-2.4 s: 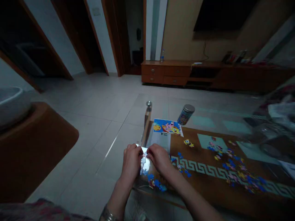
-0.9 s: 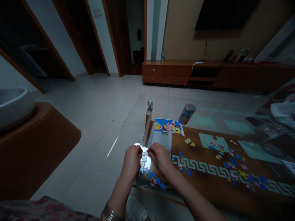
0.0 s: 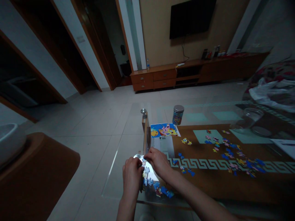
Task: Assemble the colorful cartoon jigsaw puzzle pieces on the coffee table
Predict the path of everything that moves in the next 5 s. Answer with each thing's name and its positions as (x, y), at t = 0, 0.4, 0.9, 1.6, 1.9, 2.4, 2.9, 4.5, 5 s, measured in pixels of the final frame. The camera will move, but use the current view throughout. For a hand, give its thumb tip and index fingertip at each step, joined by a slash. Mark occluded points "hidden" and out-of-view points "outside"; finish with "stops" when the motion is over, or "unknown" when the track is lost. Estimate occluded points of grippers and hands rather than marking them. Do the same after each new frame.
blue and yellow puzzle piece: hidden hidden hidden (140, 166) (137, 168) (136, 169) (136, 172) stops
left hand: (140, 168)/(141, 166) (141, 168)/(141, 165) (140, 168)/(141, 166) (138, 166)/(141, 165) (135, 168)/(138, 165) (133, 171)/(136, 168) (130, 171)/(132, 168) (133, 168)/(134, 167) (133, 168)/(133, 167)
right hand: (148, 158)/(144, 161) (147, 159)/(143, 162) (146, 158)/(143, 162) (150, 157)/(145, 158) (149, 167)/(145, 168) (155, 168)/(150, 171) (179, 152)/(175, 153) (183, 163)/(176, 163) (201, 156)/(196, 158)

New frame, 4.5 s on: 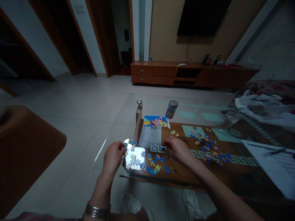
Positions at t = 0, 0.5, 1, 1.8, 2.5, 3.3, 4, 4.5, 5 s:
mostly blue puzzle piece: hidden (174, 158) (174, 158) (173, 157) (155, 153) (137, 148) (135, 146) stops
right hand: (169, 149)/(163, 148) (185, 145)/(181, 146) (189, 146)/(186, 149) (174, 153)/(171, 155) (160, 157)/(158, 156) (138, 147)/(138, 146) (138, 148)/(136, 147) stops

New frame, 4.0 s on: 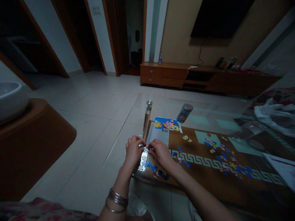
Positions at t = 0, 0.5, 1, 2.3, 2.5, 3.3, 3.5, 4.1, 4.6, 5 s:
mostly blue puzzle piece: (147, 148) (146, 147) (147, 147) (148, 149) (147, 149) (147, 147) (146, 147) (146, 149) (150, 154) (157, 156)
right hand: (150, 151)/(148, 149) (150, 150)/(148, 149) (151, 152)/(148, 151) (153, 154)/(150, 153) (151, 153)/(149, 152) (149, 151)/(147, 149) (148, 150)/(145, 149) (150, 152)/(147, 154) (155, 153)/(151, 154) (173, 149)/(169, 148)

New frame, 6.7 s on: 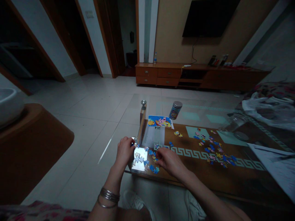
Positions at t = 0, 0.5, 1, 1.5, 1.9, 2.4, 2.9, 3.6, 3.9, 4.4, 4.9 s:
yellow puzzle piece with blue edge: (157, 160) (156, 161) (155, 156) (138, 142) (135, 143) hidden hidden (138, 144) stops
right hand: (158, 162)/(157, 159) (160, 162)/(157, 160) (161, 163)/(157, 161) (141, 141)/(138, 141) (138, 142)/(136, 142) (138, 141)/(136, 142) (139, 143)/(137, 142) (140, 145)/(137, 143) (140, 146)/(139, 143) stops

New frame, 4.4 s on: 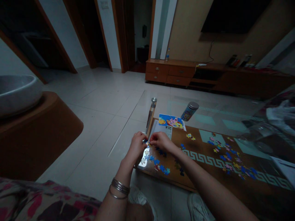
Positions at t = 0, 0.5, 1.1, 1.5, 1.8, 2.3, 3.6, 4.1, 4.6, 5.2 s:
blue puzzle piece with yellow patch: hidden hidden hidden hidden hidden hidden hidden (178, 167) (164, 155) (149, 143)
left hand: (145, 145)/(148, 141) (145, 145)/(148, 141) (148, 143)/(148, 140) (143, 144)/(147, 139) (143, 146)/(148, 140) (144, 145)/(145, 140) (141, 143)/(145, 140) (137, 141)/(139, 140) (145, 145)/(146, 141) (145, 145)/(146, 141)
right hand: (151, 143)/(150, 142) (152, 144)/(149, 143) (151, 143)/(150, 142) (155, 144)/(152, 143) (151, 145)/(149, 142) (153, 140)/(150, 140) (169, 141)/(165, 139) (184, 153)/(180, 152) (176, 163)/(172, 165) (151, 144)/(151, 140)

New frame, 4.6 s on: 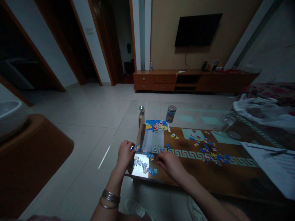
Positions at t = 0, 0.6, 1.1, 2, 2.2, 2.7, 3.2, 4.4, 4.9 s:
blue puzzle piece with yellow patch: (150, 156) (136, 147) (137, 147) (146, 142) (145, 144) stops
left hand: (133, 150)/(134, 146) (133, 150)/(134, 147) (135, 150)/(134, 148) (142, 147)/(141, 142) (143, 147)/(141, 142) (144, 147)/(143, 144) (146, 147)/(141, 144) (145, 146)/(139, 143) (144, 146)/(138, 144)
right hand: (160, 162)/(157, 164) (138, 148)/(138, 145) (136, 151)/(137, 148) (147, 143)/(146, 145) (146, 145)/(145, 147) (146, 146)/(144, 146) (146, 146)/(144, 147) (146, 144)/(148, 148) (145, 143)/(146, 149)

